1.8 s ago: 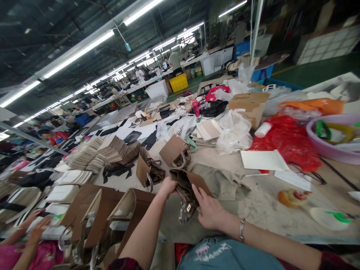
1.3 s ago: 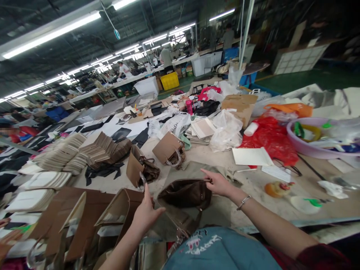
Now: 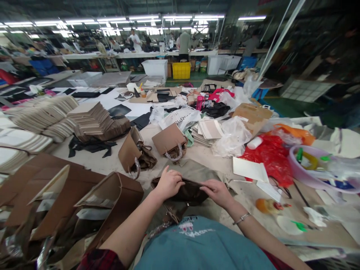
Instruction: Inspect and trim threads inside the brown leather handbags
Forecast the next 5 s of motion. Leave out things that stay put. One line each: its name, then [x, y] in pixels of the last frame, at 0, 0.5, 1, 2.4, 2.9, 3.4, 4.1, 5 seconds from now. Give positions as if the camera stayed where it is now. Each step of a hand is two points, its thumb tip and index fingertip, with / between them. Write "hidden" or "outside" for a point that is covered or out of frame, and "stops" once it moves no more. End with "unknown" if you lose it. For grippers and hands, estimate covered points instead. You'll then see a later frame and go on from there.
left hand: [184, 183]/[183, 184] [184, 181]/[182, 183] [183, 180]/[181, 181] [178, 177]/[175, 178] [177, 176]/[175, 178] [177, 176]/[175, 178] [173, 182]/[174, 180] [173, 177]/[171, 179]
right hand: [202, 187]/[199, 185] [202, 187]/[200, 187] [194, 185]/[193, 184] [191, 181]/[196, 187] [189, 186]/[191, 185] [183, 180]/[183, 179] [181, 178]/[184, 180] [184, 185]/[184, 176]

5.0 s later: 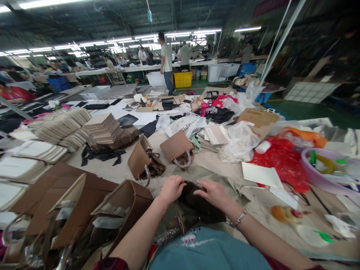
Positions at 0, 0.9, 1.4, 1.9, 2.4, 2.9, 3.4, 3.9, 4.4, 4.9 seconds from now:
left hand: [184, 184]/[183, 186] [172, 193]/[175, 175] [180, 186]/[184, 179] [183, 183]/[183, 182] [184, 181]/[184, 183] [184, 182]/[184, 183] [179, 182]/[180, 177] [179, 179]/[181, 176] stops
right hand: [196, 192]/[196, 183] [193, 182]/[197, 185] [196, 183]/[200, 186] [196, 183]/[200, 186] [195, 184]/[197, 184] [190, 182]/[190, 181] [190, 181]/[190, 181] [190, 183]/[188, 174] [191, 182]/[185, 181] [188, 179]/[187, 182]

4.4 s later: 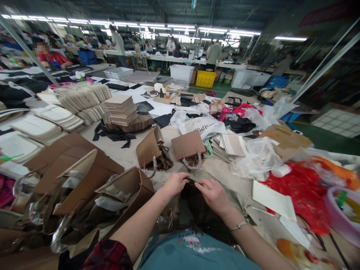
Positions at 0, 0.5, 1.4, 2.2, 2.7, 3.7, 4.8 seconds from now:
brown leather handbag: [196, 208] [195, 209] [196, 208] [195, 209] [196, 207] [200, 210] [209, 202]
left hand: [187, 180]/[191, 177] [188, 181]/[190, 177] [189, 181]/[192, 177] [189, 180]/[192, 179] [190, 179]/[192, 182] [193, 180]/[196, 181] [198, 171]/[199, 172]
right hand: [202, 188]/[195, 185] [199, 184]/[197, 186] [201, 184]/[200, 187] [201, 184]/[199, 187] [201, 185]/[200, 186] [200, 184]/[199, 185] [201, 175]/[201, 175]

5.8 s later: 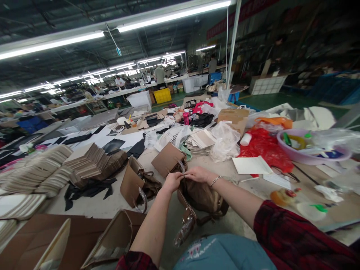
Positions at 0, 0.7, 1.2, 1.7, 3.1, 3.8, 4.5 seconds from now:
brown leather handbag: [202, 198] [202, 199] [201, 202] [201, 202] [211, 247] [210, 263] [211, 264]
left hand: [183, 177]/[185, 177] [181, 179]/[184, 178] [180, 181]/[181, 182] [180, 181]/[180, 182] [181, 217]/[182, 217] [179, 231]/[180, 229] [180, 235]/[184, 229]
right hand: [186, 177]/[184, 177] [187, 178]/[187, 179] [187, 180]/[186, 180] [188, 176]/[185, 175] [199, 219]/[195, 212] [186, 230]/[186, 227] [182, 228]/[186, 229]

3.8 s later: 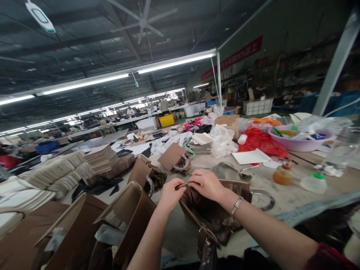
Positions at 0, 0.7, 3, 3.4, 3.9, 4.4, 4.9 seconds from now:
brown leather handbag: [214, 211] [215, 214] hidden [199, 202] [193, 213] [191, 227] [204, 222]

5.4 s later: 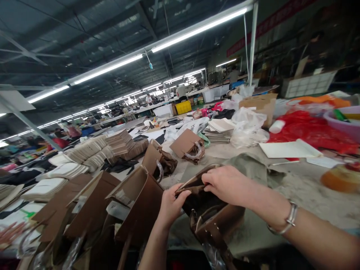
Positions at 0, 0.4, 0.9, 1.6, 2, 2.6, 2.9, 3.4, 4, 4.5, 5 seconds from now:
left hand: [188, 192]/[190, 187] [189, 189]/[189, 189] [190, 190]/[189, 190] [192, 191]/[191, 193] [193, 190]/[191, 188] [192, 189]/[191, 187] [193, 189]/[192, 189] [196, 187]/[197, 182] [197, 182]/[196, 183] [197, 182]/[196, 185] [202, 177]/[198, 182]
right hand: [207, 187]/[209, 186] [207, 177]/[211, 179] [206, 173]/[211, 175] [207, 173]/[211, 174] [208, 172]/[211, 174] [208, 171]/[211, 173] [208, 171]/[212, 173] [211, 170]/[211, 172] stops

